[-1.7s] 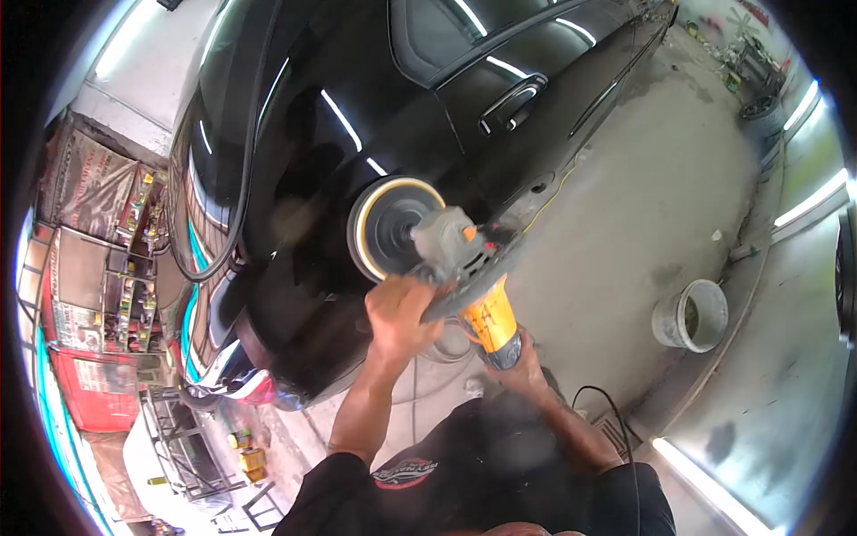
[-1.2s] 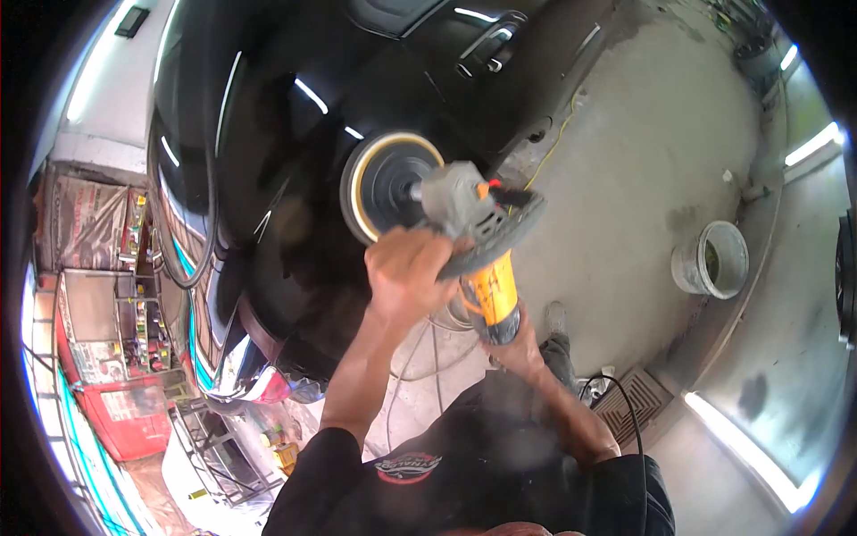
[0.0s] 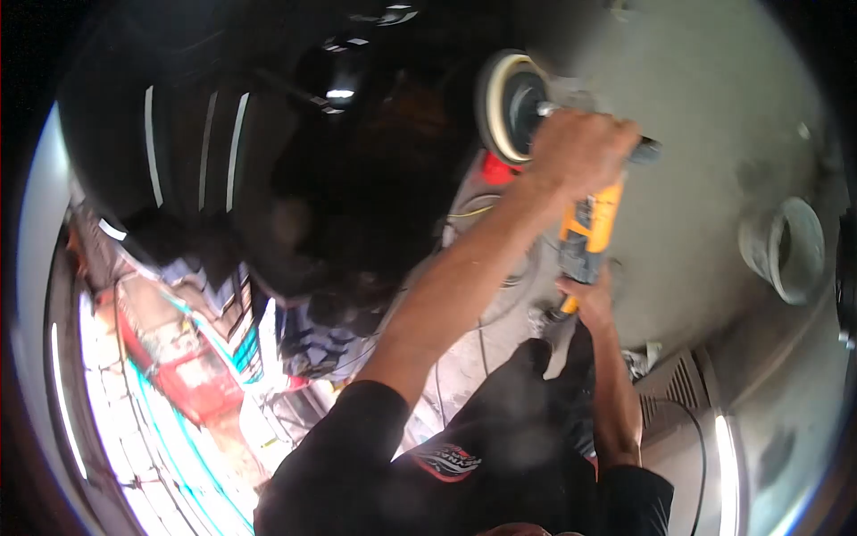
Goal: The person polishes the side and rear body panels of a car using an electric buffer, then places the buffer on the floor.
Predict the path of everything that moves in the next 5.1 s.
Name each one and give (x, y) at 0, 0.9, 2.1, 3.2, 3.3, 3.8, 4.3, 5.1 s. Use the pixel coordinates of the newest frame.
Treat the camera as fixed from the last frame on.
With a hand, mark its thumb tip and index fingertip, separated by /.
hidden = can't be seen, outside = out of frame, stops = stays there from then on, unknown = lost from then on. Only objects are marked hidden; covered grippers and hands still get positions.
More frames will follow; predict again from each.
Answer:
orange and grey electric buffer: (587, 194) (490, 296) (467, 352) (427, 307) (423, 314) (402, 338) (434, 268) (293, 396)
left hand: (613, 158)/(613, 140) (481, 330)/(484, 326) (451, 375)/(451, 375) (403, 366)/(384, 377) (400, 376)/(380, 385) (383, 397)/(367, 406) (393, 318)/(363, 321) (269, 441)/(259, 445)
right hand: (556, 281)/(573, 253) (492, 379)/(513, 344) (461, 408)/(479, 383) (450, 367)/(472, 332) (447, 372)/(468, 337) (436, 392)/(453, 360) (460, 324)/(496, 281) (374, 430)/(375, 396)

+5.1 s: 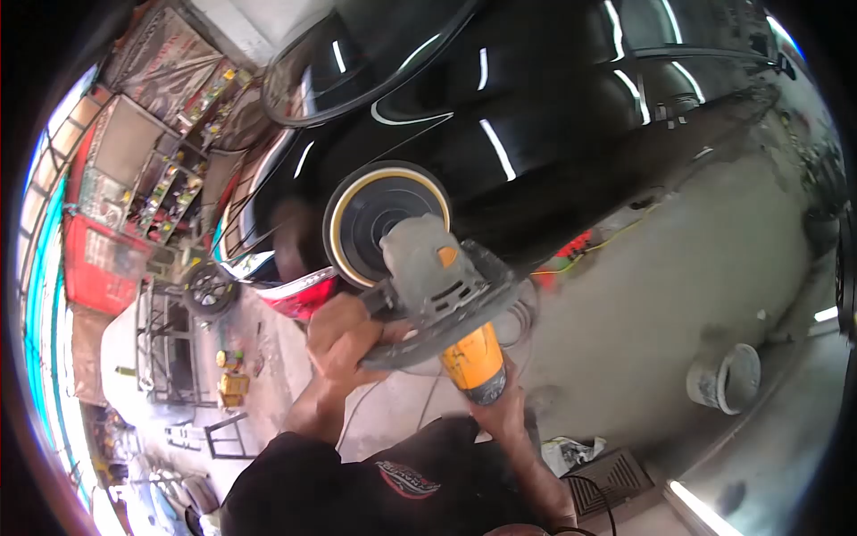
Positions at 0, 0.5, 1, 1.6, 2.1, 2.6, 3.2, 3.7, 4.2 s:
orange and grey electric buffer: (442, 295) (654, 159) (392, 209) (177, 287) (245, 173) (172, 192) (147, 212) (173, 185) (172, 147)
left hand: (410, 327)/(378, 327) (656, 137)/(652, 115) (314, 224)/(285, 230) (153, 303)/(149, 305) (189, 197)/(172, 188) (149, 211)/(143, 213) (138, 205)/(140, 203) (151, 177)/(153, 175) (164, 129)/(168, 125)
right hand: (462, 393)/(500, 348) (618, 287)/(646, 256) (491, 356)/(520, 287) (244, 357)/(233, 293) (387, 337)/(424, 224) (210, 264)/(224, 162) (163, 252)/(172, 211) (183, 293)/(203, 214) (170, 183)/(184, 150)

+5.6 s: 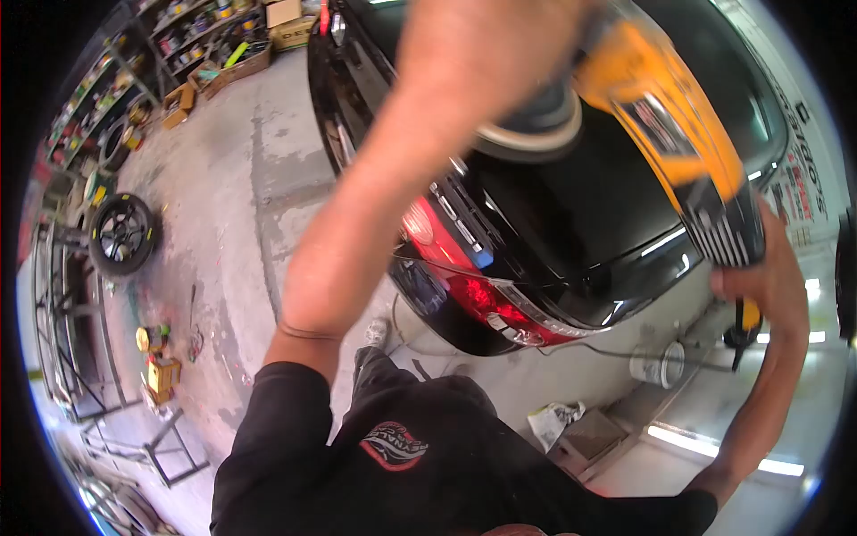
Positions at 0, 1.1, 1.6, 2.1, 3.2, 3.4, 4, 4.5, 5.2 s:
orange and grey electric buffer: (629, 87) (669, 388) (399, 181) (498, 386) (633, 422) (596, 434) (594, 430) (616, 428) (603, 421)
left hand: outside (651, 454)/(663, 443) (263, 124)/(246, 103) (392, 424)/(385, 398) (657, 440)/(676, 428) (604, 473)/(628, 467) (603, 468)/(618, 466) (635, 444)/(650, 437) (615, 446)/(629, 449)
right hand: (720, 285)/(730, 187) (626, 517)/(686, 466) (463, 441)/(555, 345) (429, 482)/(499, 466) (537, 467)/(562, 451) (496, 478)/(530, 463) (493, 469)/(525, 458) (520, 464)/(547, 452) (502, 452)/(533, 438)

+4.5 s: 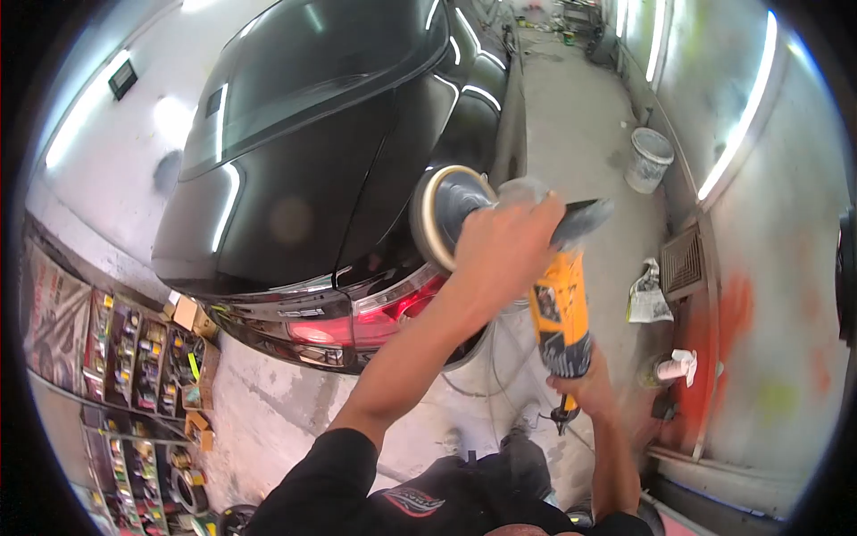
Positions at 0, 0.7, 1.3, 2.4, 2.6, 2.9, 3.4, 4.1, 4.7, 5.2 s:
orange and grey electric buffer: (546, 255) (544, 266) (554, 322) (572, 230) (566, 266) (567, 247) (540, 274) (566, 301) (572, 286) (575, 241)
left hand: (551, 242)/(544, 219) (554, 268)/(559, 252) (573, 319)/(578, 307) (590, 210)/(592, 193) (589, 256)/(592, 242) (588, 238)/(591, 224) (585, 273)/(590, 269) (584, 294)/(588, 283) (590, 273)/(590, 263) (589, 225)/(587, 215)
right hand: (549, 380)/(566, 342) (528, 388)/(551, 347) (540, 418)/(549, 389) (572, 330)/(574, 300) (573, 369)/(575, 336) (573, 351)/(574, 321) (574, 379)/(573, 335) (570, 395)/(572, 365) (570, 373)/(571, 350) (579, 329)/(578, 309)

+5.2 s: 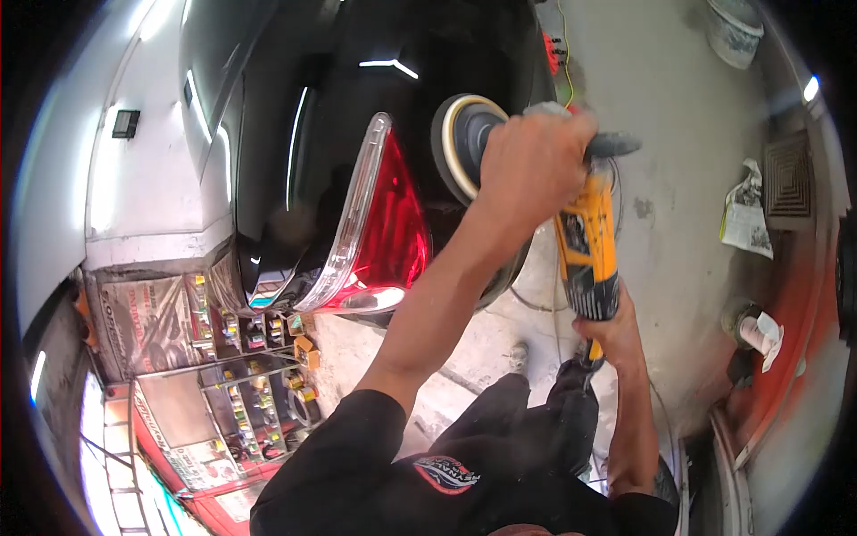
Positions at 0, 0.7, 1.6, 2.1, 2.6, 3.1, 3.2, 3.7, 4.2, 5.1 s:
orange and grey electric buffer: (569, 181) (540, 210) outside outside outside outside outside outside hidden outside
left hand: (579, 160)/(571, 140) (544, 192)/(543, 180) outside outside outside outside outside outside unknown
right hand: (576, 326)/(590, 284) (570, 367)/(586, 319) (621, 114)/(618, 89) (641, 50)/(619, 22) outside outside outside outside outside outside

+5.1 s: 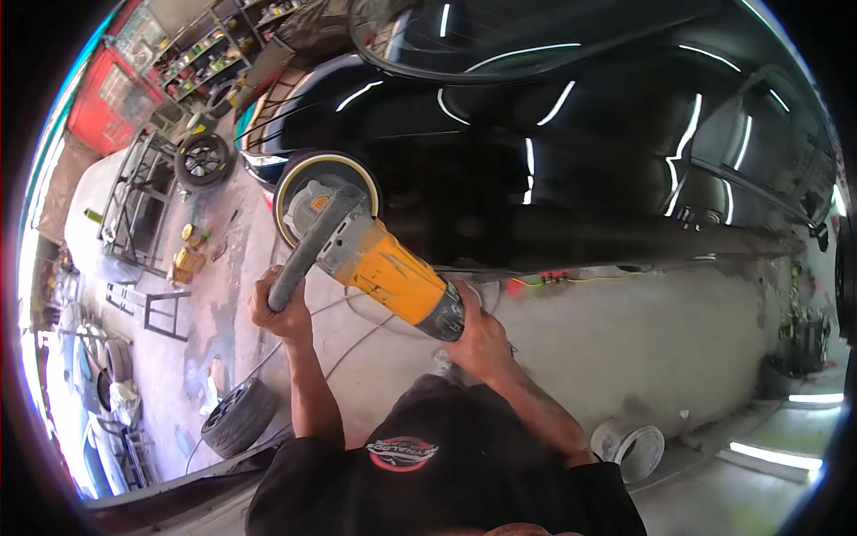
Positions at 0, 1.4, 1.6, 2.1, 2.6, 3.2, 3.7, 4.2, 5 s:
orange and grey electric buffer: (362, 251) (496, 284) (556, 274) (721, 237) (796, 159) (805, 144) (770, 160) (787, 157) (781, 140)
left hand: (295, 274)/(282, 277) (458, 308)/(453, 306) (520, 296)/(518, 294) (727, 232)/(730, 226) (805, 149)/(806, 130) unknown
right hand: (445, 334)/(458, 278) (510, 382)/(542, 339) (544, 376)/(581, 338) (668, 325)/(697, 305) (742, 244)/(763, 228) (759, 233)/(774, 218) (736, 267)/(757, 242) (766, 248)/(780, 222) (770, 230)/(784, 193)

